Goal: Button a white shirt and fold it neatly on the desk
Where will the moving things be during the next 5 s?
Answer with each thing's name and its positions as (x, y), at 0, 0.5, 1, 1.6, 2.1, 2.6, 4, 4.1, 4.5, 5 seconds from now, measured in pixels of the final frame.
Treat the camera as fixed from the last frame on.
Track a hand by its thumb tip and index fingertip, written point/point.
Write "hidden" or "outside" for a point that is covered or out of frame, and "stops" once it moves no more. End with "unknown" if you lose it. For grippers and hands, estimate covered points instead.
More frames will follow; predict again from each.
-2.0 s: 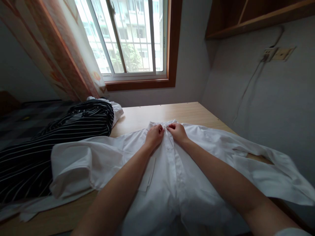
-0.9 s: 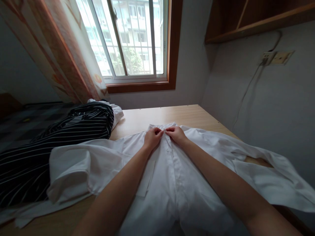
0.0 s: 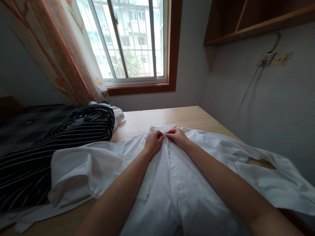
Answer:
right hand: (164, 135)/(165, 136) (164, 135)/(164, 136) (165, 137)/(164, 136) (166, 138)/(163, 138) (164, 137)/(166, 135) (167, 136)/(166, 137) (168, 137)/(167, 136) (169, 137)/(167, 136) (172, 134)/(170, 134) (168, 135)/(167, 136)

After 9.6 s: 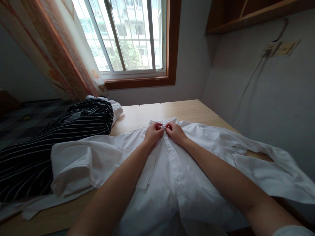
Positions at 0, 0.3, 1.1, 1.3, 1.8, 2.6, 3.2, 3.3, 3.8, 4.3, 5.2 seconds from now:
white button-up shirt: (175, 165) (175, 166) (175, 165) (175, 165) (175, 166) (175, 165) (174, 165) (175, 165) (175, 165) (173, 159) (171, 155)
left hand: (162, 131)/(162, 126) (162, 129)/(165, 126) (162, 130)/(164, 126) (161, 131)/(163, 126) (163, 130)/(163, 126) (155, 124)/(155, 128) (160, 130)/(160, 131) (160, 131)/(160, 130) (162, 134)/(157, 128) (160, 128)/(155, 122) (162, 126)/(165, 122)
right hand: (166, 128)/(165, 128) (166, 127)/(165, 128) (167, 129)/(164, 130) (167, 129)/(164, 129) (164, 129)/(165, 129) (165, 129)/(165, 130) (171, 125)/(169, 126) (177, 121)/(175, 122) (168, 130)/(172, 124) (166, 125)/(169, 119) (166, 122)/(165, 118)

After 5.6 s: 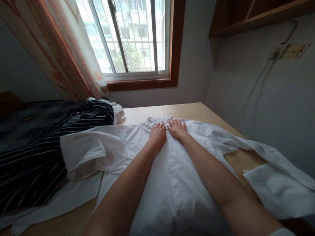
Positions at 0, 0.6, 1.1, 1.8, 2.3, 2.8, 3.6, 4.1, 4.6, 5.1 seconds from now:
left hand: (164, 130)/(166, 126) (161, 131)/(166, 127) (158, 141)/(159, 134) (158, 138)/(158, 132) (156, 140)/(163, 138) (158, 140)/(163, 137) (166, 136)/(164, 135) (165, 136)/(163, 135) stops
right hand: (167, 125)/(168, 121) (170, 123)/(171, 119) (172, 123)/(171, 121) (169, 131)/(173, 125) (162, 143)/(164, 137) (167, 140)/(167, 139) (170, 133)/(168, 133) (168, 137)/(166, 136) stops

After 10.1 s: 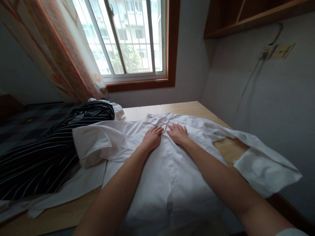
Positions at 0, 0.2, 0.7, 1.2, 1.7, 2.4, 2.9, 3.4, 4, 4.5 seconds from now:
white button-up shirt: (170, 157) (169, 156) (169, 152) (170, 149) stops
left hand: (161, 134)/(164, 129) (160, 134)/(163, 128) (159, 129)/(161, 124) (159, 125)/(160, 119) (155, 130)/(156, 129) (159, 132)/(159, 124) (158, 133)/(158, 126) (158, 131)/(158, 125) (154, 138)/(154, 132) (159, 129)/(157, 126)
right hand: (167, 131)/(168, 126) (167, 130)/(168, 125) (166, 125)/(166, 121) (165, 123)/(165, 119) (166, 123)/(166, 120) (183, 123)/(183, 120) (182, 122)/(183, 118) (185, 122)/(183, 120) (173, 128)/(176, 124) (173, 129)/(173, 124)

